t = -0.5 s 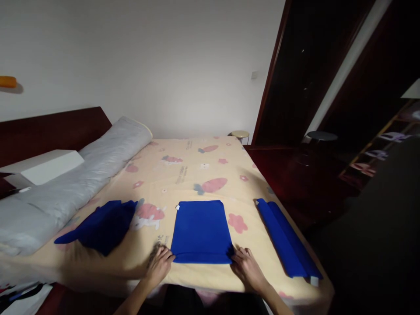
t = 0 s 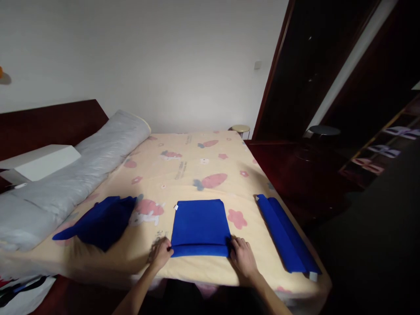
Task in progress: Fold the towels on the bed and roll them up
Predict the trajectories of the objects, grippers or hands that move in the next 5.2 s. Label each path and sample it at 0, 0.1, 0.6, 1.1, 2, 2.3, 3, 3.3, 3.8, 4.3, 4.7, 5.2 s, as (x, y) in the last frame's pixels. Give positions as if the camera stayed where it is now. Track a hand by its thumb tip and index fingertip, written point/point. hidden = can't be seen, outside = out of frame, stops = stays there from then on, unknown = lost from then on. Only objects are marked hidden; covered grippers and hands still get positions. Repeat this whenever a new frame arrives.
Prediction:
right hand: (234, 251)/(227, 243) (227, 254)/(220, 243) (214, 264)/(212, 246) (210, 262)/(206, 247) (209, 253)/(206, 240) (241, 249)/(239, 237) (234, 260)/(226, 244) (230, 256)/(223, 247) (233, 248)/(226, 240) (226, 246)/(224, 232) (221, 243)/(219, 233) (221, 238)/(220, 230)

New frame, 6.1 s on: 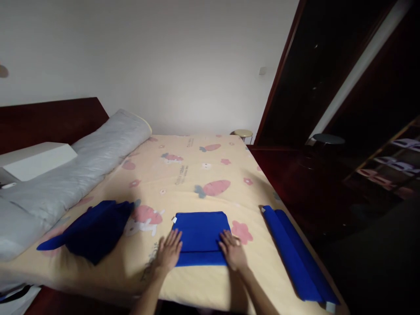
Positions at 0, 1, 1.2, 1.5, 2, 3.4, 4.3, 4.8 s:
blue towel: (201, 239) (202, 243) (203, 254) (203, 248) (203, 249) (203, 251) (202, 255) (203, 249)
left hand: (179, 246)/(182, 233) (169, 269)/(180, 261) unknown
right hand: (222, 246)/(220, 237) (237, 266)/(231, 261) (238, 270)/(233, 266) (214, 270)/(208, 253) (206, 260)/(205, 247) (214, 266)/(211, 251) (233, 278)/(224, 269) (222, 261)/(216, 245)

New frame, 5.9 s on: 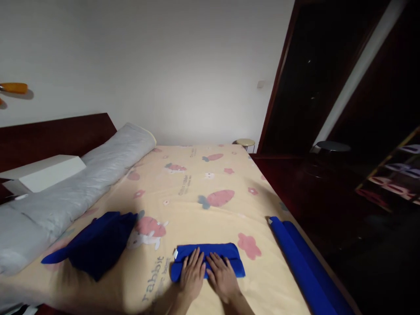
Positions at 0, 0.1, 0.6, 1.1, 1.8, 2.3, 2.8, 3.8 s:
blue towel: (207, 260) (207, 259) (208, 262) (209, 271) (210, 264) (210, 252) (239, 281) (306, 255)
left hand: (199, 265)/(201, 252) (192, 262)/(193, 248) (195, 282)/(200, 263) (176, 274)/(187, 259) (191, 268)/(194, 249) (188, 264)/(191, 249) (236, 302)/(234, 284) (226, 307)/(232, 288)
right hand: (211, 270)/(210, 256) (219, 263)/(219, 251) (232, 283)/(224, 264) (240, 279)/(228, 270) (232, 275)/(226, 254) (234, 254)/(228, 249) (249, 281)/(243, 263) outside/(324, 293)

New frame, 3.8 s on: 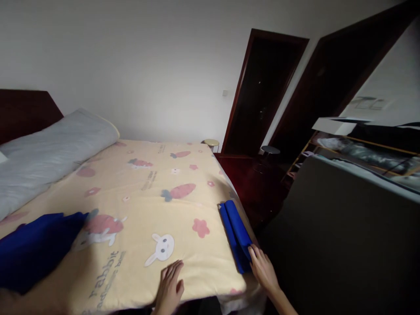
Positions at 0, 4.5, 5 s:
blue towel: (33, 249) (23, 250) (13, 244)
left hand: (177, 281)/(183, 264) (45, 252)/(37, 252) unknown

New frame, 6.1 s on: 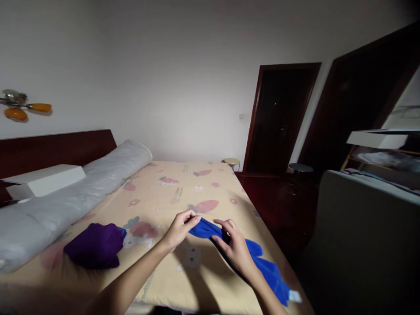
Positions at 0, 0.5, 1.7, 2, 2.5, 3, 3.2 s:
blue towel: (246, 251) (180, 256) (207, 251) (201, 247) (194, 242) (199, 256) (197, 258)
left hand: (202, 217)/(196, 225) (206, 213)/(199, 219) (191, 217)/(189, 221) (189, 208)/(189, 212) (179, 230)/(180, 226) unknown
right hand: (213, 234)/(213, 222) (209, 229)/(206, 224) (202, 226)/(200, 228) (206, 227)/(202, 225) (212, 205)/(209, 208) (245, 222)/(246, 223) (254, 248)/(261, 246)

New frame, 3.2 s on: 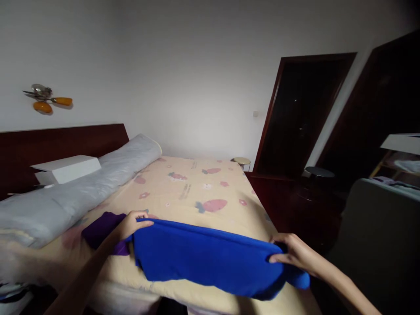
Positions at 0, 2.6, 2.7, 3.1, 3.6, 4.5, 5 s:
left hand: (152, 223)/(144, 226) (138, 269)/(140, 268) (136, 271)/(139, 270) (169, 256)/(175, 246) (141, 265)/(144, 253) (180, 255)/(185, 242) (160, 239)/(159, 230)
right hand: (269, 255)/(276, 254) (292, 309)/(287, 307) (295, 313)/(288, 308) (243, 274)/(238, 264) (274, 290)/(274, 275) (236, 269)/(233, 254) (262, 259)/(265, 250)

